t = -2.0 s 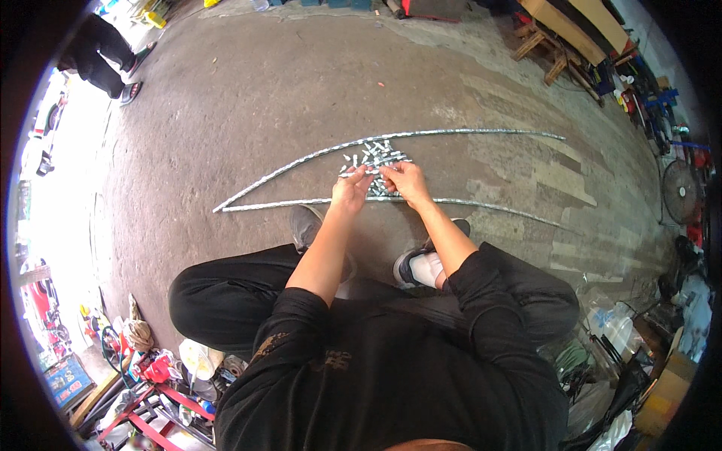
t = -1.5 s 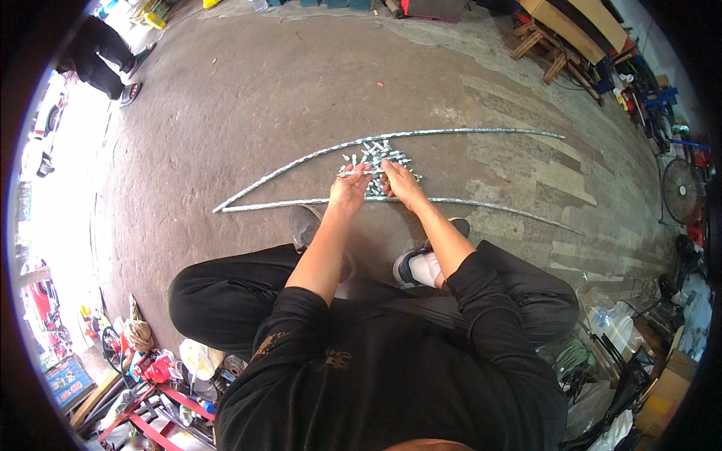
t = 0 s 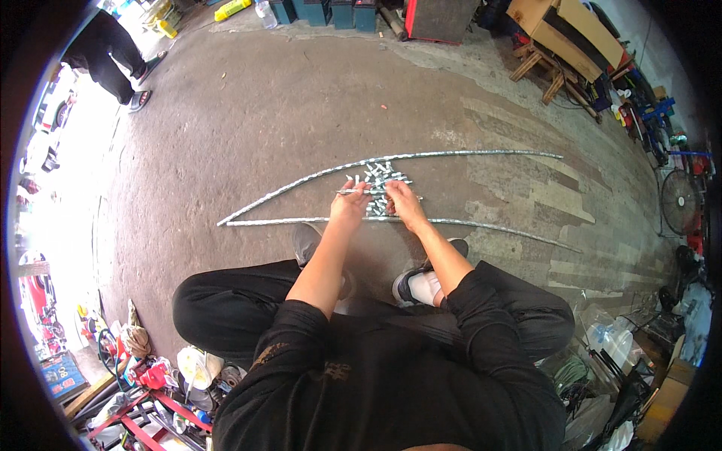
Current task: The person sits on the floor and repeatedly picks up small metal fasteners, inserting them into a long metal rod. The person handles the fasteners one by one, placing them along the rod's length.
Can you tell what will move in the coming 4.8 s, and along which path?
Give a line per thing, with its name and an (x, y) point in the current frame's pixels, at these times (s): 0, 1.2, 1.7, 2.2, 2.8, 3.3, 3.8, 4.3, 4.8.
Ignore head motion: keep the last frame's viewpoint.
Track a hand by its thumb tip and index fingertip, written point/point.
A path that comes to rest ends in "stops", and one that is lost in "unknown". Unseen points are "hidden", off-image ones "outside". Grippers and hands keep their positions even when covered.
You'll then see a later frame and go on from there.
short rod of joined metal fasteners: (362, 192) (360, 194) (360, 196) (348, 201) (340, 201) (340, 194) (345, 194) stops
small silver metal fastener: hidden hidden hidden hidden (386, 174) (383, 188) (377, 196) (383, 191) (386, 192)
left hand: (357, 191)/(352, 182) (357, 194)/(351, 184) (357, 196)/(352, 185) (336, 194)/(336, 189) (325, 192)/(331, 190) stops
right hand: (388, 184)/(383, 188) (381, 189)/(379, 187) (380, 194)/(379, 192) (388, 188)/(385, 181) (381, 185)/(384, 181) (374, 191)/(377, 185) (370, 202)/(369, 193) (372, 197)/(372, 189) (372, 186)/(378, 193)

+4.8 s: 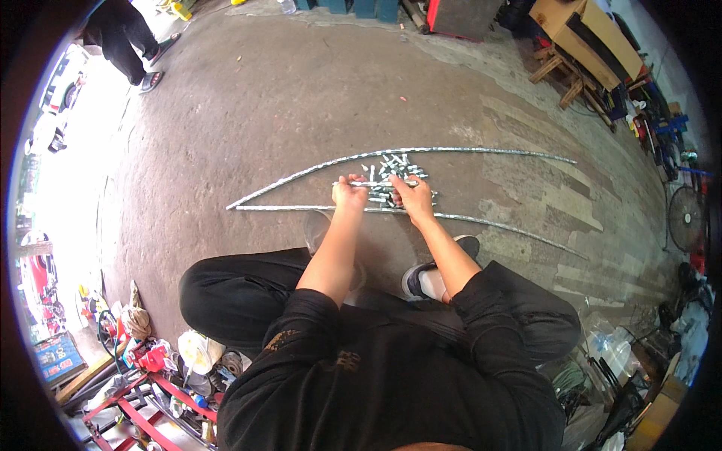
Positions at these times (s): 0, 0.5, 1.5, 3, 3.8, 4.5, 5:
short rod of joined metal fasteners: (369, 184) (376, 177) (381, 172) (368, 174) (364, 178) (373, 174) (379, 185)
small silver metal fastener: (406, 184) (409, 169) (409, 163) (402, 182) hidden hidden hidden
left hand: (339, 178)/(346, 177) (344, 178)/(353, 173) (346, 179)/(358, 171) (333, 161)/(344, 160) (340, 149)/(351, 161) (343, 139)/(348, 149) (369, 137)/(364, 155)
right hand: (393, 177)/(398, 184) (397, 170)/(402, 162) (405, 159)/(415, 148) (394, 182)/(397, 176) (383, 199)/(396, 197) (391, 193)/(400, 190) (379, 210)/(383, 217)

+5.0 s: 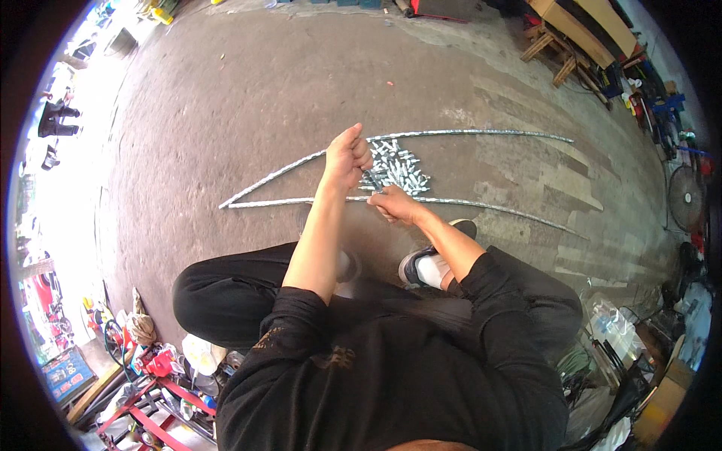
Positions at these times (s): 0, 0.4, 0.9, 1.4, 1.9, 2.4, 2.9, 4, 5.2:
short rod of joined metal fasteners: (368, 174) (362, 171) (366, 179) (373, 164) (329, 174) (375, 161) (377, 159) (365, 170) (366, 178)
small silver metal fastener: hidden hidden hidden hidden (367, 160) (410, 140) (405, 137) (409, 149) (401, 166)
left hand: (353, 125)/(349, 143) (322, 146)/(337, 149) (346, 140)/(348, 152) (363, 159)/(352, 137) (358, 164)/(356, 157) (379, 163)/(382, 156) (377, 162)/(384, 156) (386, 166)/(385, 159) (389, 178)/(389, 167)
right hand: (370, 199)/(375, 205) (382, 185)/(390, 180) (374, 197)/(381, 199) (396, 171)/(393, 161) (371, 174)/(369, 168) (413, 136)/(409, 134) (406, 137)/(400, 132) (398, 149)/(410, 151) (401, 151)/(415, 170)

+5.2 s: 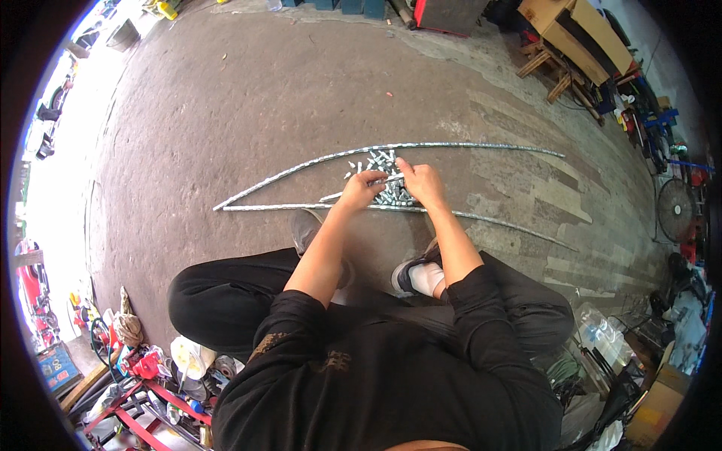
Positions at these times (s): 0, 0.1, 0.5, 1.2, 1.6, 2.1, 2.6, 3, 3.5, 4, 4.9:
right hand: (399, 161)/(411, 180) (400, 160)/(411, 181) (396, 172)/(398, 166) (396, 168)/(399, 167) (395, 167)/(398, 167) (394, 165)/(398, 158) (391, 167)/(396, 163) (395, 171)/(396, 170) (397, 172)/(398, 169) (397, 175)/(399, 172) (399, 189)/(398, 177)

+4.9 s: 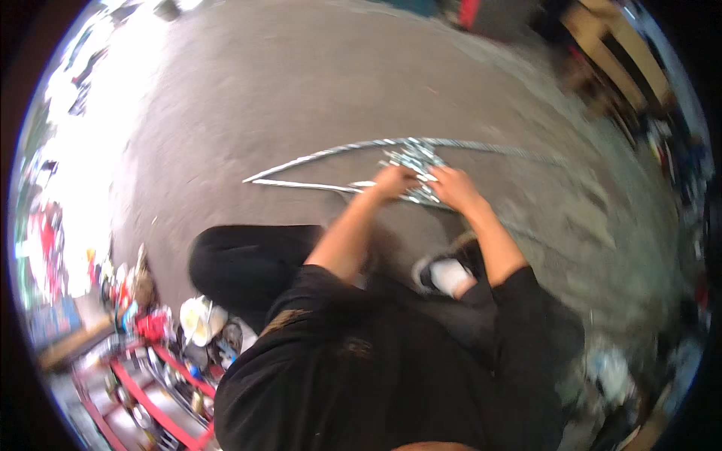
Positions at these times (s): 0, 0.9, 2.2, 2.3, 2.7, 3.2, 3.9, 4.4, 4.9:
left hand: (422, 188)/(419, 180) (415, 182)/(411, 176) (413, 176)/(409, 170) (413, 176)/(409, 170) (416, 181)/(412, 175) (413, 186)/(411, 178) stops
right hand: (432, 185)/(432, 173) (417, 165)/(421, 155) (430, 171)/(431, 170) (430, 168)/(433, 173) (434, 168)/(434, 172) (425, 176)/(427, 178) stops

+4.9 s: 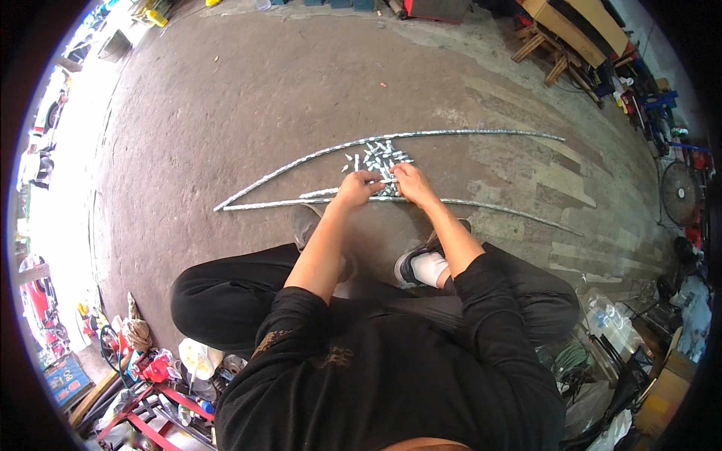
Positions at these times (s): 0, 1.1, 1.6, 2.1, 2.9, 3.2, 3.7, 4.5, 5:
left hand: (383, 186)/(379, 178) (381, 191)/(378, 180) (385, 185)/(380, 178) (380, 173)/(375, 166) (382, 171)/(380, 160) (381, 171)/(379, 160) (383, 172)/(381, 161) stops
right hand: (396, 171)/(393, 172) (391, 176)/(390, 179) (388, 176)/(393, 177) (381, 190)/(389, 179) (402, 160)/(400, 154) (399, 164)/(396, 157) (394, 156)/(398, 158) (397, 158)/(396, 157) (396, 149)/(407, 170)

